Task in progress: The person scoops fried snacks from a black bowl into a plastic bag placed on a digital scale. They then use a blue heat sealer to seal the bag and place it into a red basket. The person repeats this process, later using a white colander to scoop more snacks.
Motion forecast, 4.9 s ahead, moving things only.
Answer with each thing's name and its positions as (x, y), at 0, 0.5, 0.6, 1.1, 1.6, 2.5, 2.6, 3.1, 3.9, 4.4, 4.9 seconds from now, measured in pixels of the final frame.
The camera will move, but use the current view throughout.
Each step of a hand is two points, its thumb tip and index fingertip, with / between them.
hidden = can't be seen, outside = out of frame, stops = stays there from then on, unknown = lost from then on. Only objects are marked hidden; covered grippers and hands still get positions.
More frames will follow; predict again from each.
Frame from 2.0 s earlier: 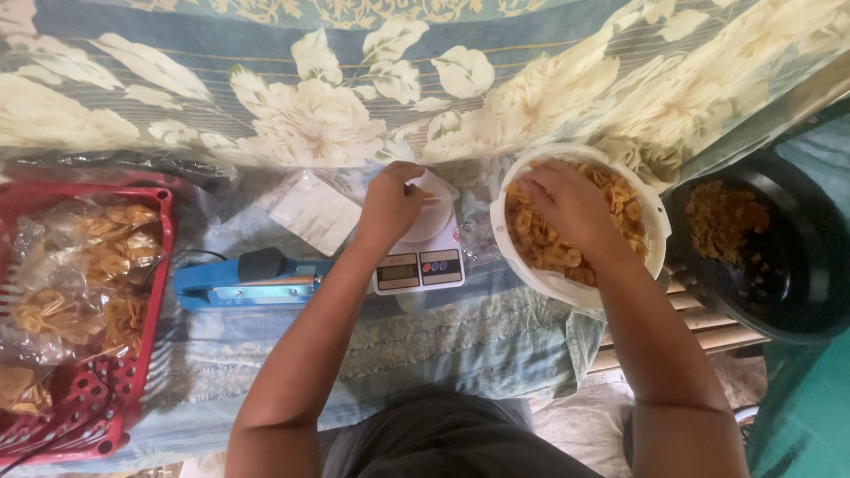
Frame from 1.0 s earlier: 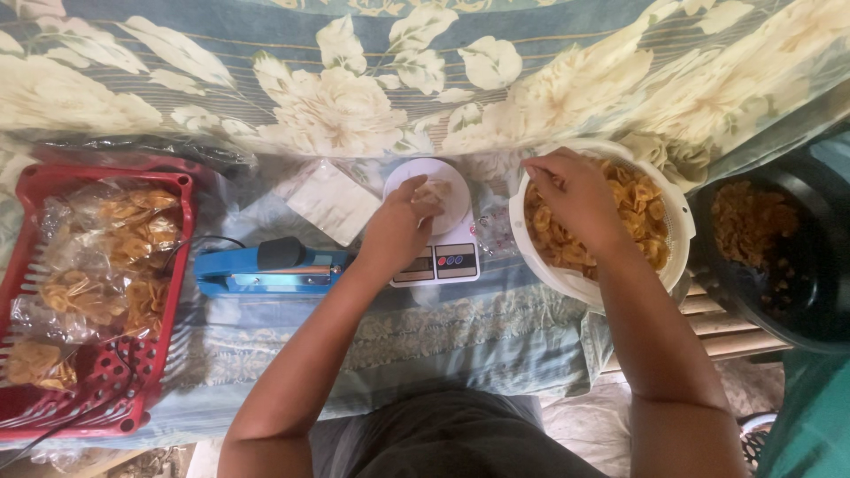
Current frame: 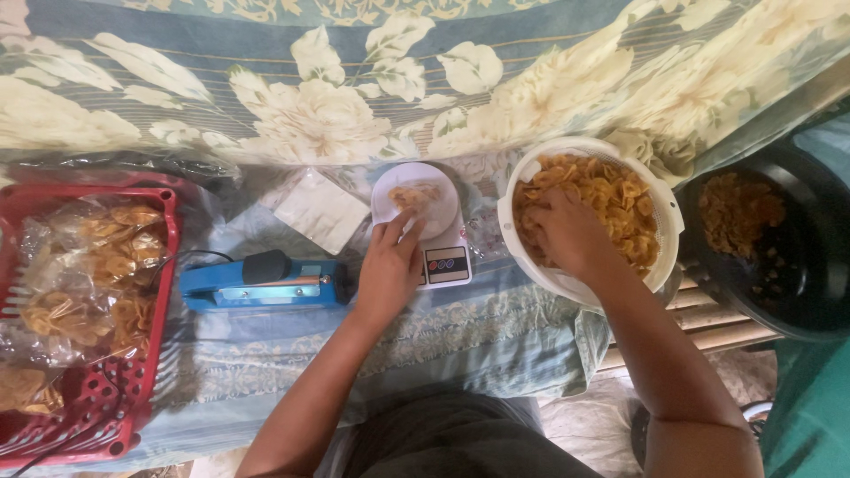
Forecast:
small clear plastic bag of fried chips: (416, 199) (417, 202) (416, 203) (414, 206) (412, 215) (422, 224) (422, 225) (418, 212) (422, 210) (415, 200) (417, 208)
empty crumpled clear plastic bag: (485, 235) (485, 235) (485, 235) hidden hidden hidden hidden hidden (477, 229) (471, 171) (465, 183)
left hand: (415, 253)/(422, 222) (405, 235)/(412, 207) (403, 231)/(408, 205) (403, 219)/(408, 202) (399, 222)/(403, 204) (406, 218)/(416, 193) (406, 212)/(414, 188) (393, 230)/(413, 211) (404, 249)/(420, 234) (393, 261)/(424, 237) (441, 219)/(434, 216)
right hand: (538, 231)/(528, 215) (534, 216)/(533, 207) (537, 204)/(536, 194) (420, 230)/(417, 220) (427, 210)/(429, 207) (429, 210)/(435, 206) (430, 216)/(429, 210) (456, 224)/(435, 211) (478, 266)/(482, 247) (461, 198)/(460, 187) (486, 243)/(469, 217)

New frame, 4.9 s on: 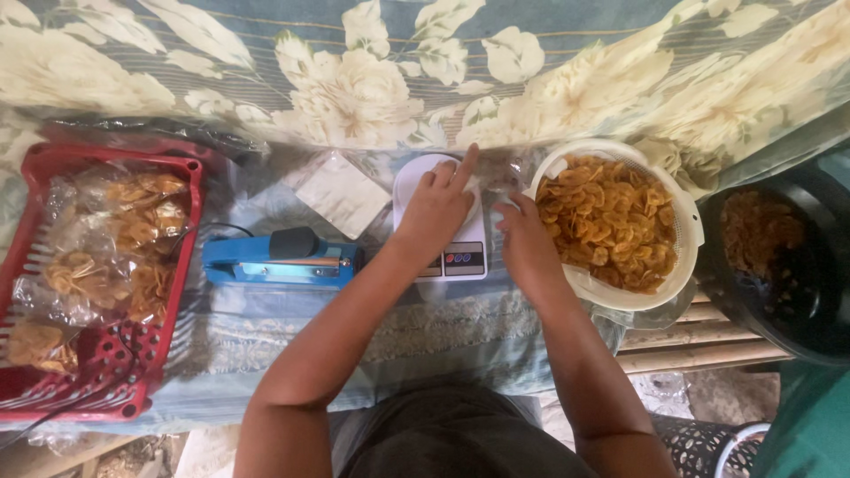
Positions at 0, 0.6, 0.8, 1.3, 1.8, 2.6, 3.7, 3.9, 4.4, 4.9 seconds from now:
small clear plastic bag of fried chips: (444, 192) (445, 201) (446, 203) (455, 206) (462, 240) (451, 215) (436, 195) (452, 196) (452, 200) (449, 221)
left hand: (466, 205)/(458, 202) (433, 240)/(444, 224) (429, 238)/(441, 216) (423, 238)/(428, 224) (463, 269)/(471, 217) (439, 188)/(439, 196) (399, 160)/(409, 168) (444, 175)/(404, 139) (464, 168)/(455, 162) (462, 175)/(454, 166)
right hand: (508, 234)/(494, 206) (486, 252)/(466, 236) (474, 248)/(453, 219) (489, 245)/(466, 224) (481, 238)/(486, 236) (463, 195)/(461, 185) (462, 188)/(457, 183) (471, 187)/(468, 182) (483, 198)/(480, 194) (462, 195)/(459, 187)

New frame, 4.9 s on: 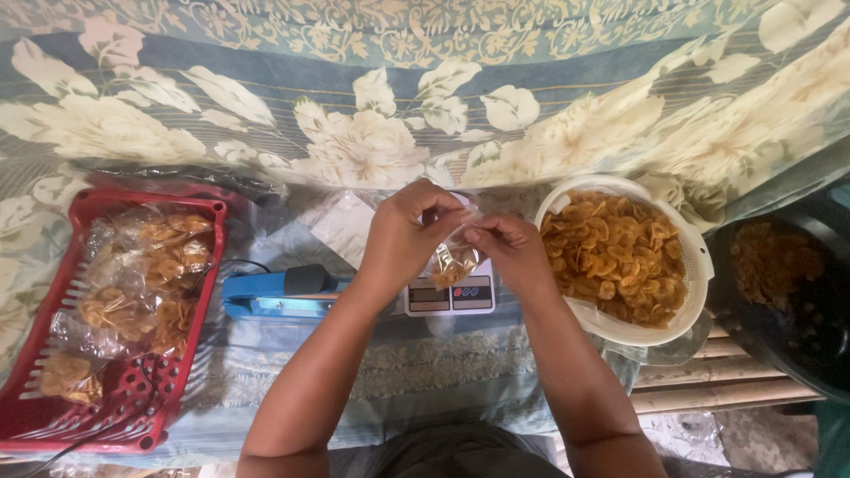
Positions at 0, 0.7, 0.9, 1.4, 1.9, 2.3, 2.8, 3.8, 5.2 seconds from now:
small clear plastic bag of fried chips: (456, 258) (464, 220) (457, 223) (438, 237) (438, 235) (431, 256) (444, 260) (345, 271) (289, 286)
left hand: (466, 215)/(458, 207) (443, 206)/(457, 206) (425, 205)/(444, 206) (407, 216)/(417, 221) (411, 215)/(419, 222) (411, 227)/(419, 233) (420, 262)/(430, 253) (323, 307)/(322, 286) (293, 303)/(276, 292)
right hand: (469, 232)/(466, 224) (487, 206)/(481, 204) (484, 200)/(474, 199) (487, 198)/(466, 199) (476, 212)/(469, 210) (464, 220)/(450, 221) (469, 214)/(455, 216) (348, 234)/(333, 222) (337, 306)/(304, 301)

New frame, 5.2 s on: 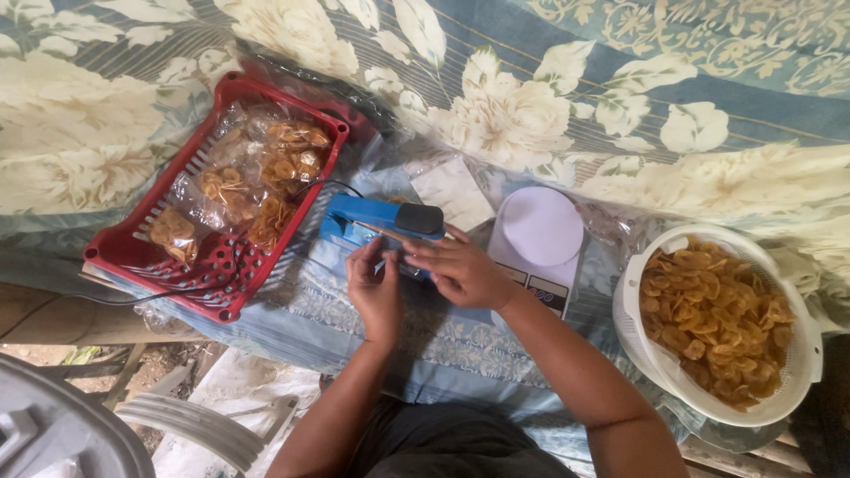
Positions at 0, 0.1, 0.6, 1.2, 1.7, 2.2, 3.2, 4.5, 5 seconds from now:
small clear plastic bag of fried chips: (396, 236) (397, 239) (396, 234) (397, 241) (403, 216) stops
left hand: (392, 253)/(381, 237) (395, 256)/(381, 238) (400, 258)/(378, 237) (402, 257)/(371, 236) (402, 259)/(370, 235) (404, 263)/(359, 235) (402, 261)/(379, 240) (407, 255)/(367, 231) (406, 259)/(361, 232)
right hand: (432, 272)/(406, 255) (431, 264)/(410, 238) (407, 261)/(385, 226) (440, 236)/(424, 206) (437, 262)/(423, 242) (438, 262)/(426, 247) (441, 263)/(426, 246) (436, 265)/(414, 236) (434, 267)/(417, 241)

